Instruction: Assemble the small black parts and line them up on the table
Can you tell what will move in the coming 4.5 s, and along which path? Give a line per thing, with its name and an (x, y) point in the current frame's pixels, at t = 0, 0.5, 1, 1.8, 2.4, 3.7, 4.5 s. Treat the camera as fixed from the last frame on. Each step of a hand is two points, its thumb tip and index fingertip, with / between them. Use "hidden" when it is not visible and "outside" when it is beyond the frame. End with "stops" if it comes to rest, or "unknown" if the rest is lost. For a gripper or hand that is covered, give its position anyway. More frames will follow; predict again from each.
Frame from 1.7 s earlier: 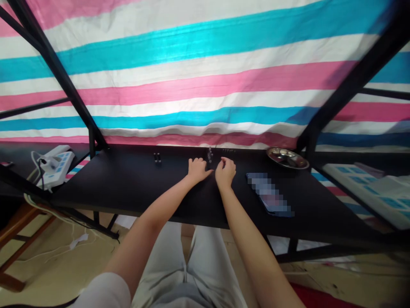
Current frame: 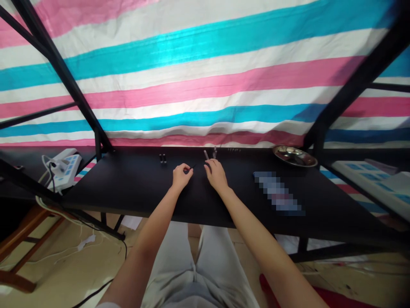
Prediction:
thin black stem part: (187, 170) (189, 170) (191, 171) (195, 170) (171, 155) stops
small translucent gray tube: (206, 156) (205, 163) (204, 168) (203, 169) (172, 159) stops
left hand: (191, 170)/(190, 170) (193, 170)/(192, 169) (195, 171)/(195, 169) (198, 169)/(198, 168) (170, 154)/(172, 153) (168, 156)/(168, 155) (203, 162)/(209, 150)

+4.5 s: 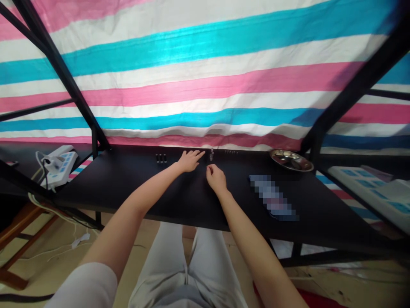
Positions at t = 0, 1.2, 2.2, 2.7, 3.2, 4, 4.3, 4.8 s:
thin black stem part: hidden (179, 163) (178, 165) (180, 166) (180, 165) (187, 169) (187, 158) (169, 156)
small translucent gray tube: (211, 157) (211, 157) (207, 157) (199, 161) (197, 163) (196, 169) (189, 161) (170, 160)
left hand: (198, 163)/(205, 152) (183, 162)/(183, 161) (182, 163)/(181, 162) (185, 165)/(185, 164) (185, 165)/(185, 163) (192, 170)/(193, 168) (186, 158)/(186, 158) (166, 155)/(167, 155)
right hand: (208, 168)/(205, 168) (204, 166)/(207, 160) (203, 165)/(202, 161) (205, 162)/(204, 161) (202, 162)/(203, 162) (201, 166)/(198, 163) stops

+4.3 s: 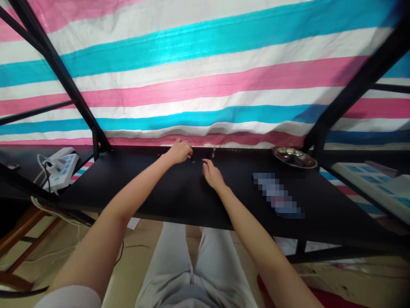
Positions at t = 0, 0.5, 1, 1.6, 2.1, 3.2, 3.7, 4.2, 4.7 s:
thin black stem part: (190, 157) (172, 156) stops
small translucent gray tube: (193, 161) (172, 160) stops
thin black stem part: hidden hidden hidden hidden hidden (194, 159) (185, 166) stops
left hand: (189, 157)/(189, 158) (168, 154)/(170, 154) (169, 154)/(171, 155) (171, 156)/(174, 154) (200, 160)/(207, 148) (195, 160)/(195, 159) (188, 166)/(187, 166) stops
right hand: (205, 165)/(202, 160) (205, 165)/(203, 161) (206, 165)/(203, 162) (205, 165)/(202, 162) (208, 165)/(204, 163) (209, 165)/(211, 158) (206, 160)/(210, 155) (204, 161)/(207, 157) (213, 159)/(212, 158)

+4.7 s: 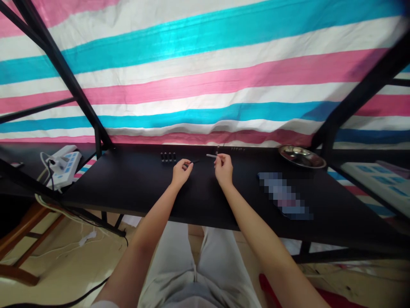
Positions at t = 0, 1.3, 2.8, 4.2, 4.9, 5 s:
thin black stem part: (188, 164) (193, 168) (180, 155) stops
small translucent gray tube: (212, 157) (202, 166) (180, 159) stops
left hand: (192, 164)/(191, 164) (198, 168)/(197, 167) (180, 154)/(181, 153) (181, 152)/(181, 151) (211, 154)/(215, 144) (212, 153)/(216, 143)
right hand: (218, 158)/(217, 156) (206, 163)/(203, 164) (207, 164)/(203, 163) (208, 163)/(204, 162) (214, 159)/(210, 160) (215, 159)/(210, 161)

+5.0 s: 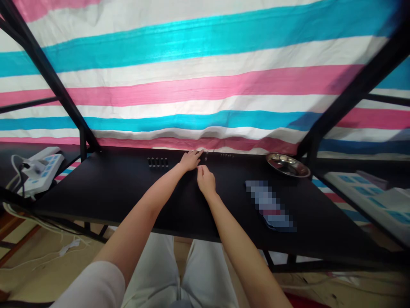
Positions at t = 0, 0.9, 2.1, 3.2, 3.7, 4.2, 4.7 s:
thin black stem part: hidden (182, 169) (175, 175) (176, 173) (180, 177) (181, 176) (185, 170)
small translucent gray tube: (206, 158) (206, 158) (206, 160) (193, 168) (190, 174) (190, 173) (192, 170)
left hand: (200, 160)/(203, 151) (185, 169)/(186, 167) (180, 173)/(181, 171) (181, 172)/(181, 170) (185, 176)/(186, 174) (186, 177)/(187, 174) (189, 171)/(190, 171)
right hand: (200, 168)/(196, 169) (199, 171)/(201, 165) (204, 162)/(204, 156) (198, 166)/(198, 166) (195, 171)/(191, 170) (196, 177)/(191, 170) (196, 176)/(191, 168)

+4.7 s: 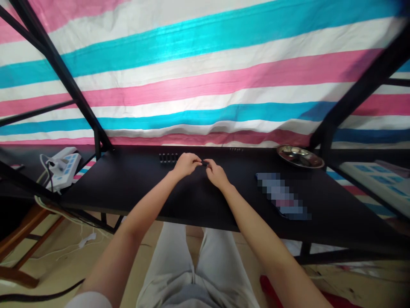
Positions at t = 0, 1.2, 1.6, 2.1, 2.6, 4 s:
thin black stem part: (198, 162) (182, 155) stops
small translucent gray tube: (204, 163) (182, 159) stops
left hand: (201, 164)/(202, 163) (181, 155)/(182, 154) (181, 155)/(182, 155) (200, 163)/(201, 165) (198, 179)/(202, 179) (198, 181)/(202, 179)
right hand: (208, 168)/(203, 161) (208, 165)/(203, 161) (209, 165)/(203, 161) (205, 168)/(202, 169) (204, 175)/(202, 177) (204, 175)/(201, 177)

